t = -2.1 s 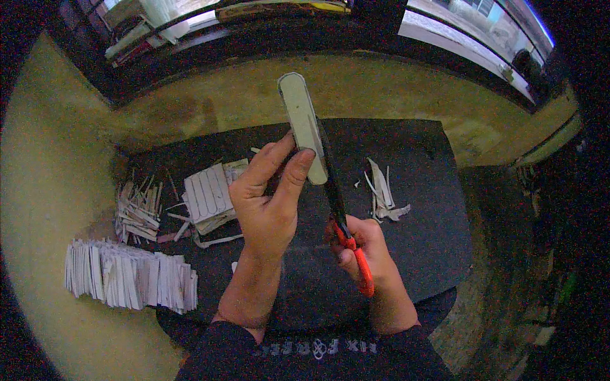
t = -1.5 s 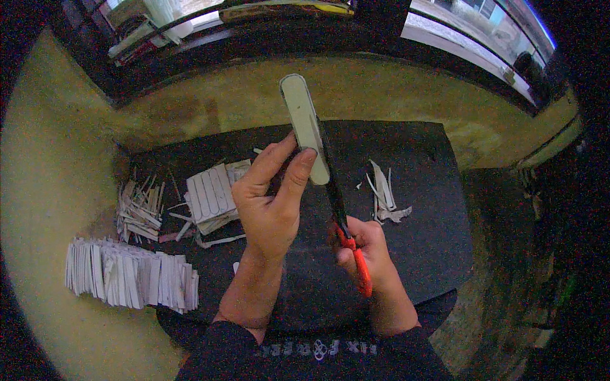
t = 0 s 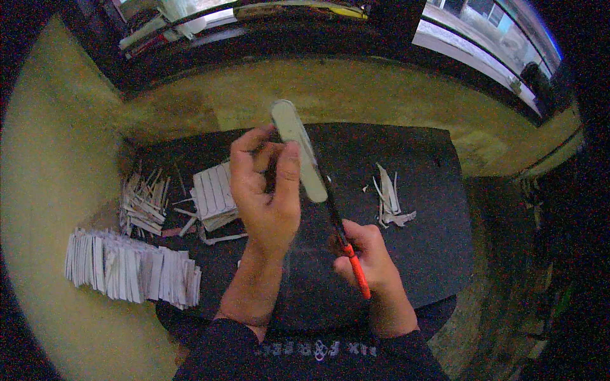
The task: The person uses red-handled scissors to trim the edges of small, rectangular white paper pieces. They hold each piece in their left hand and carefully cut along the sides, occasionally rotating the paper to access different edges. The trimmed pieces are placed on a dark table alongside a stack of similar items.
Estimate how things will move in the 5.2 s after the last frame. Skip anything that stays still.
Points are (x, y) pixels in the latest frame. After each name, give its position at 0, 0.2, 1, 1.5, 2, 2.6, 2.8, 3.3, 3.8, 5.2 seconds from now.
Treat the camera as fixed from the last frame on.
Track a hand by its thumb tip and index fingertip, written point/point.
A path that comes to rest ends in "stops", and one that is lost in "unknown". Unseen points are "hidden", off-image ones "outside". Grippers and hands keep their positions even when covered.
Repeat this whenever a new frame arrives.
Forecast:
red-handled scissors: (339, 229) (352, 227) (353, 227) (353, 227) (354, 227) (353, 226) (351, 225) (356, 230) (360, 237) (359, 235)
white paper strip with rounded ends: (300, 150) (333, 162) (336, 166) (336, 165) (336, 165) (333, 164) (332, 165) (341, 188) (347, 194) (344, 194)
left hand: (290, 142)/(267, 125) (329, 164)/(305, 138) (331, 163)/(309, 140) (331, 162)/(311, 139) (330, 161)/(311, 139) (326, 159)/(309, 139) (323, 158)/(305, 139) (334, 165)/(318, 157) stops
right hand: (322, 268)/(339, 244) (332, 266)/(337, 227) (335, 262)/(338, 224) (337, 259)/(343, 238) (336, 256)/(344, 240) (335, 257)/(348, 245) (331, 257)/(349, 244) (333, 270)/(335, 228) (347, 269)/(335, 226) (328, 262)/(344, 240)

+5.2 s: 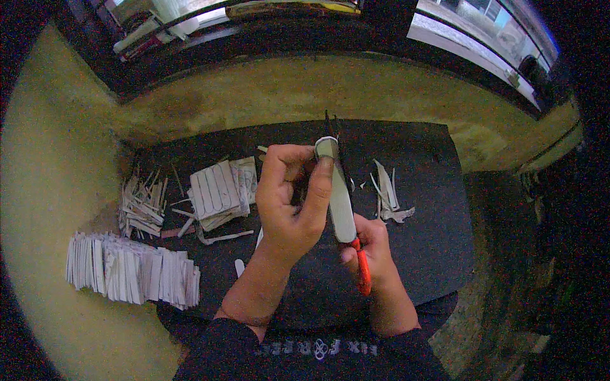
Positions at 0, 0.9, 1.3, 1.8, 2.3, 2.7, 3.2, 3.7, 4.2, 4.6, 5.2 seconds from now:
red-handled scissors: (356, 232) (362, 238) (365, 213) (363, 217) (367, 222) (367, 221) (362, 214) (358, 214) stops
white paper strip with rounded ends: (337, 190) (346, 197) (344, 196) (352, 203) (357, 203) (357, 203) (350, 202) (342, 204) (335, 205) (337, 210) (321, 209)
left hand: (328, 166)/(313, 156) (336, 166)/(314, 148) (338, 166)/(319, 147) (350, 181)/(335, 157) (356, 182)/(337, 160) (354, 181)/(338, 158) (349, 177)/(337, 156) (343, 177)/(336, 158) (339, 175)/(335, 157) (341, 185)/(339, 163) (331, 182)/(332, 160)
right hand: (325, 260)/(342, 238) (331, 258)/(341, 232) (353, 263)/(355, 218) (356, 263)/(340, 211) (359, 257)/(342, 213) (356, 255)/(344, 215) (354, 254)/(346, 213) (347, 255)/(343, 223) (347, 254)/(340, 223) (351, 258)/(346, 208) (348, 261)/(341, 222)

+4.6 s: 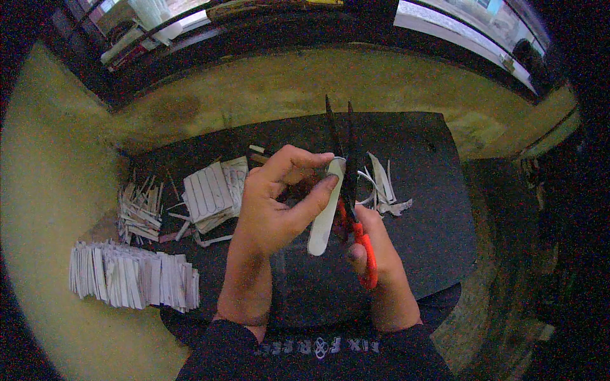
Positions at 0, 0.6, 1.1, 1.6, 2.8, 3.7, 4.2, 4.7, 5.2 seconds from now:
red-handled scissors: (350, 211) (347, 212) (361, 203) (357, 204) (350, 205) (361, 204) (360, 203) (356, 204) (350, 204)
white paper strip with rounded ends: (327, 207) (310, 206) (341, 196) (322, 190) (306, 188) (336, 192) (333, 190) (321, 188) (301, 179)
left hand: (330, 180)/(326, 158) (319, 178)/(318, 155) (342, 198)/(324, 135) (343, 178)/(330, 160) (329, 181)/(320, 159) (351, 183)/(341, 164) (350, 181)/(336, 164) (338, 181)/(328, 159) (322, 174)/(313, 153)
right hand: (344, 256)/(340, 204) (341, 259)/(336, 219) (351, 244)/(345, 216) (340, 244)/(343, 206) (334, 252)/(340, 198) (352, 245)/(352, 189) (352, 244)/(345, 195) (345, 248)/(339, 205) (347, 251)/(336, 212)

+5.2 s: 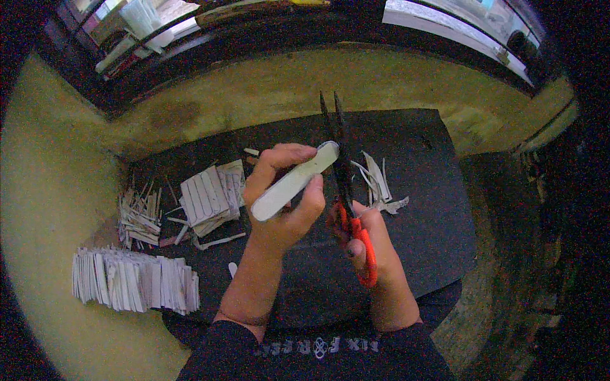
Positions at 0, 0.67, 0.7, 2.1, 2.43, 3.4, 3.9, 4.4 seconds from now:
white paper strip with rounded ends: (295, 181) (282, 172) (285, 172) (303, 188) (303, 189) (296, 187) (288, 181) (280, 174)
left hand: (316, 176)/(306, 155) (304, 169)/(297, 150) (305, 169)/(298, 150) (328, 177)/(317, 161) (328, 179)/(316, 163) (322, 177)/(311, 162) (316, 176)/(311, 157) (309, 174)/(306, 150)
right hand: (343, 250)/(333, 213) (350, 252)/(326, 213) (349, 251)/(325, 212) (339, 253)/(331, 201) (342, 252)/(330, 200) (339, 249)/(326, 211) (357, 254)/(331, 220) (335, 252)/(334, 224)

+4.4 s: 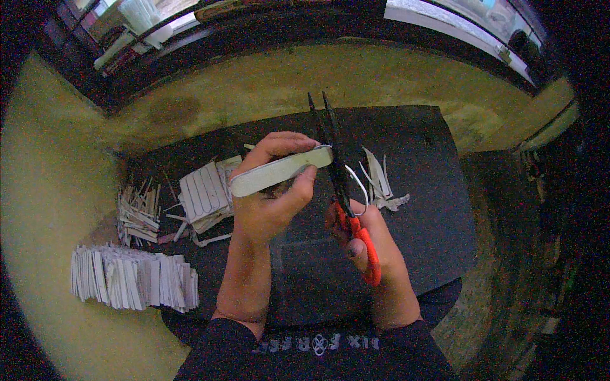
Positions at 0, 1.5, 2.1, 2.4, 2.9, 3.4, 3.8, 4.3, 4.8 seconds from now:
white paper strip with rounded ends: (281, 170) (271, 134) (277, 130) (283, 147) (284, 147) (280, 135) (280, 125) (284, 116) (286, 114)
left hand: (310, 170)/(308, 146) (295, 151)/(261, 123) (301, 147)/(263, 126) (310, 155)/(270, 133) (313, 157)/(273, 134) (307, 149)/(265, 126) (302, 145)/(271, 125) (298, 143)/(267, 119) (296, 141)/(270, 116)
right hand: (337, 250)/(335, 221) (331, 254)/(333, 226) (326, 251)/(329, 210) (329, 251)/(334, 198) (331, 247)/(334, 207) (332, 248)/(338, 223) (329, 251)/(338, 227) (328, 253)/(340, 230) (331, 254)/(335, 223)

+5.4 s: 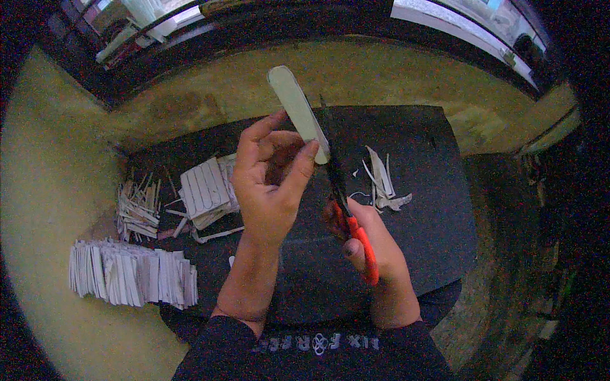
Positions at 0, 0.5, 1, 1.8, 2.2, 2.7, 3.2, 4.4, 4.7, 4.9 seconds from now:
white paper strip with rounded ends: (298, 113) (299, 113) (298, 113) (296, 112) (282, 127) (311, 141) (312, 143) (309, 139) stops
left hand: (313, 146)/(282, 113) (308, 146)/(284, 112) (307, 144)/(283, 112) (303, 142)/(281, 111) (276, 133)/(265, 121) (305, 147)/(290, 133) (308, 150)/(293, 135) (301, 146)/(289, 133) stops
right hand: (327, 252)/(332, 208) (329, 251)/(335, 223) (325, 249)/(334, 222) (320, 248)/(339, 225) (320, 257)/(339, 232) (330, 266)/(332, 211) (332, 263)/(333, 215) (320, 254)/(342, 228) stops

